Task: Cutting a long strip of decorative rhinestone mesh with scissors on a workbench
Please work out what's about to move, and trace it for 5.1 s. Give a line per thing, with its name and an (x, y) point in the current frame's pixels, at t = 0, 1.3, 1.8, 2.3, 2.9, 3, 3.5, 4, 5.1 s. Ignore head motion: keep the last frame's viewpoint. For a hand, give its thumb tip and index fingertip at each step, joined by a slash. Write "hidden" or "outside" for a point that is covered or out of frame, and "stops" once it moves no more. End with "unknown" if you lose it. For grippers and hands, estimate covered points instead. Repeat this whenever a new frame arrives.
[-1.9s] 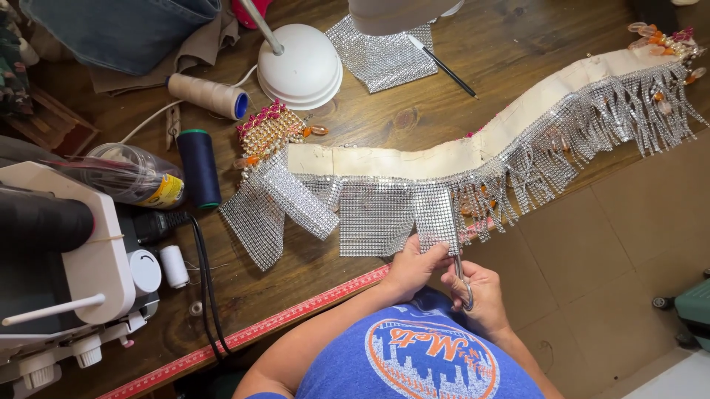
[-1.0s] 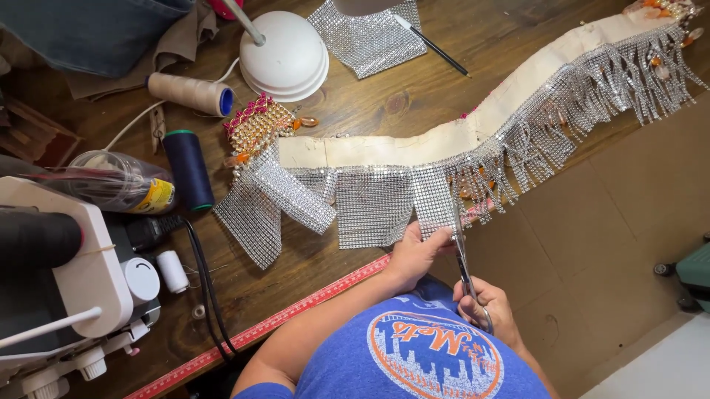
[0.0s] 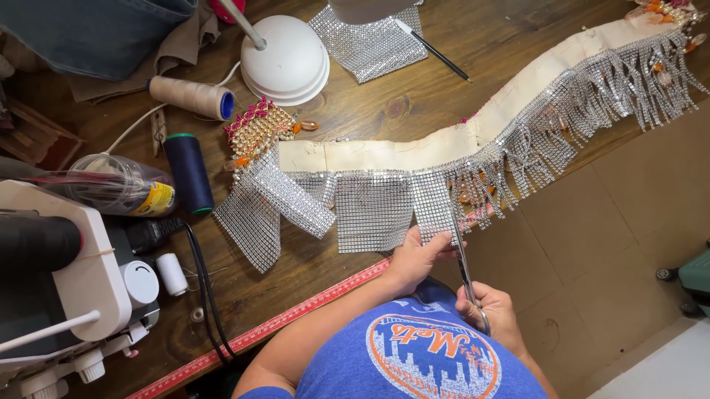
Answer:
metal scissors: (465, 273) (459, 251) (458, 254) (461, 272) (461, 276) (460, 275) (457, 261) (455, 256) (454, 234)
left hand: (449, 233)/(446, 229) (446, 236)/(442, 236) (446, 236)/(444, 233) (446, 236)/(441, 238) (446, 236)/(441, 233) (447, 236)/(441, 233) (448, 237)/(435, 237) (446, 238)/(437, 236) (454, 248)/(442, 245)
right hand: (454, 301)/(461, 309) (447, 259)/(443, 269) (449, 261)/(451, 276) (468, 310)/(455, 310) (449, 307)/(456, 314) (448, 306)/(459, 316) (450, 274)/(454, 287) (447, 273)/(450, 283) (439, 239)/(444, 256)

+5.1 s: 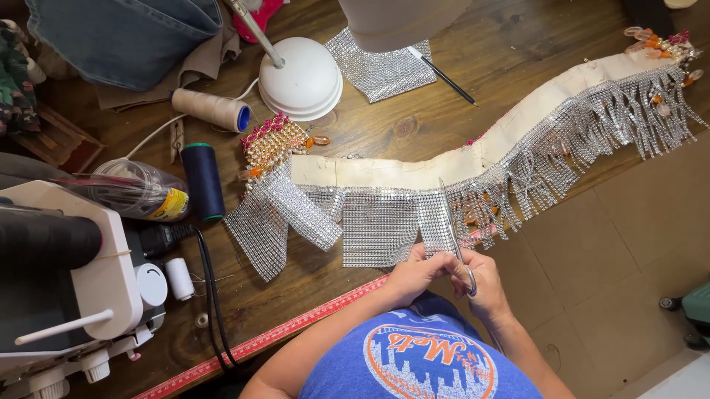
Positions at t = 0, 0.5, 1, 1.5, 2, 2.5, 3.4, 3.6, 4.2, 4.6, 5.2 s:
metal scissors: (458, 250) (457, 252) (458, 291) (458, 295) (459, 297) (457, 291) (457, 273) (457, 272) (459, 265) (457, 253) (456, 258)
left hand: (458, 264)/(446, 260) (438, 251)/(435, 249) (443, 247)/(434, 249) (443, 249)/(435, 249) (443, 250)/(436, 249) (445, 253)/(434, 254) (446, 255)/(431, 247) (447, 254)/(433, 251) (447, 259)/(419, 252) (442, 266)/(428, 261) (446, 261)/(433, 257)
right hand: (443, 254)/(447, 272) (444, 256)/(446, 274) (459, 322)/(449, 322) (459, 320)/(446, 322) (449, 318)/(453, 329) (456, 318)/(448, 319) (454, 288)/(447, 297) (451, 283)/(448, 296) (452, 276)/(438, 277) (443, 258)/(443, 272) (443, 263)/(443, 278)

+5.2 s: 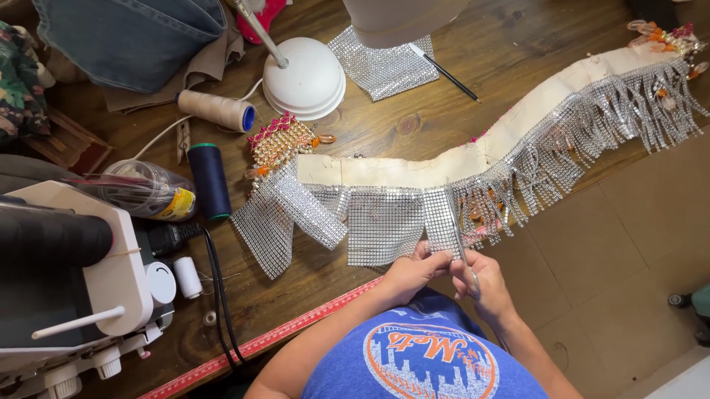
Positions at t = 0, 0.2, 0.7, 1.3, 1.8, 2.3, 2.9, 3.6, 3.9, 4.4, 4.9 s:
metal scissors: (463, 252) (468, 276) (465, 291) (467, 292) (469, 292) (466, 286) (466, 287) (463, 271) (464, 271) (463, 257) (461, 254)
left hand: (452, 256)/(439, 252) (452, 252)/(439, 250) (454, 250)/(449, 258) (452, 251)/(441, 245) (454, 253)/(447, 258) (456, 255)/(450, 261) (456, 253)/(455, 258) (453, 257)/(454, 260) (454, 258)/(457, 261) (453, 259)/(456, 261) (453, 258)/(452, 265)
right hand: (449, 257)/(449, 272) (475, 305)/(460, 307) (454, 321)/(460, 325) (457, 322)/(463, 325) (459, 318)/(472, 330) (471, 323)/(460, 324) (460, 315)/(460, 324) (460, 289)/(454, 293) (453, 286)/(458, 298) (458, 273)/(449, 275) (450, 262)/(445, 267)

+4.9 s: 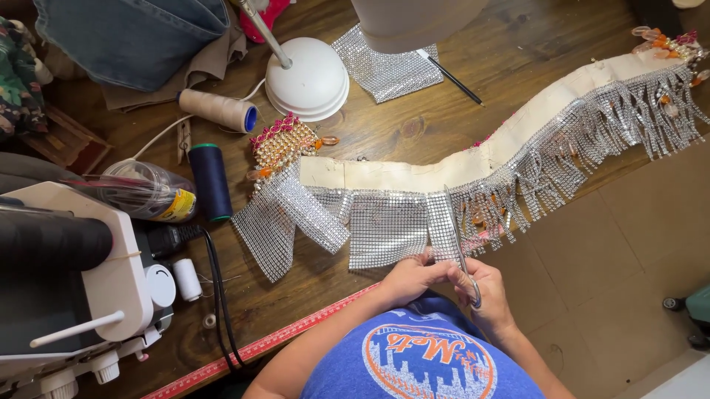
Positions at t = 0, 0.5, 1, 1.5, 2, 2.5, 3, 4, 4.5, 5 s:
metal scissors: (463, 260) (468, 266) (467, 297) (463, 298) (465, 297) (465, 296) (465, 294) (461, 280) (458, 258) (459, 259)
left hand: (454, 265)/(453, 272) (453, 262)/(456, 266) (453, 261)/(462, 267) (453, 263)/(462, 269) (454, 262)/(461, 270) (454, 263)/(459, 269) (447, 253)/(436, 255) (447, 253)/(439, 256) (451, 254)/(450, 249) (452, 255)/(454, 256)
right hand: (452, 269)/(446, 274) (470, 286)/(458, 290) (467, 332)/(462, 336) (462, 326)/(457, 332) (456, 326)/(459, 336) (458, 320)/(458, 325) (450, 320)/(462, 331) (447, 292)/(455, 303) (446, 262)/(449, 279) (445, 264)/(449, 282)

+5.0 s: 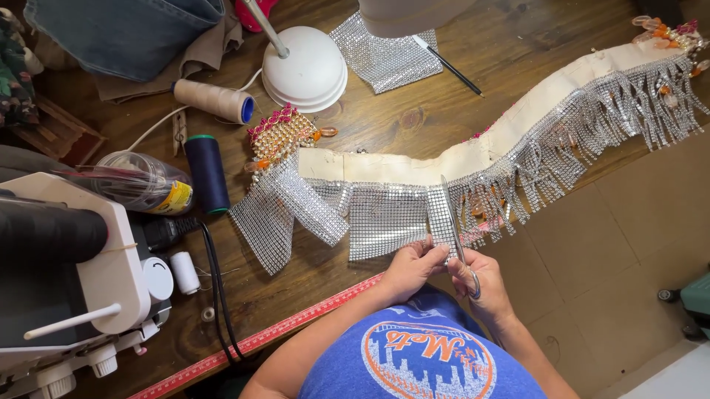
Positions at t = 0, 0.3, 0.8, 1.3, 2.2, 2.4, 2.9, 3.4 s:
metal scissors: (459, 250) (468, 281) (465, 288) (467, 286) (464, 283) (463, 281) (458, 274) (457, 273)
left hand: (453, 247)/(454, 248) (448, 247)/(440, 258) (451, 249)/(445, 258) (453, 249)/(446, 257) (450, 248)/(445, 255) (451, 251)/(447, 255) (449, 251)/(447, 256) (448, 251)/(442, 259)
right hand: (445, 255)/(449, 273) (480, 316)/(457, 317) (464, 320)/(462, 325) (470, 319)/(461, 322) (454, 317)/(464, 326) (458, 310)/(459, 313) (445, 286)/(452, 298) (442, 286)/(450, 297)

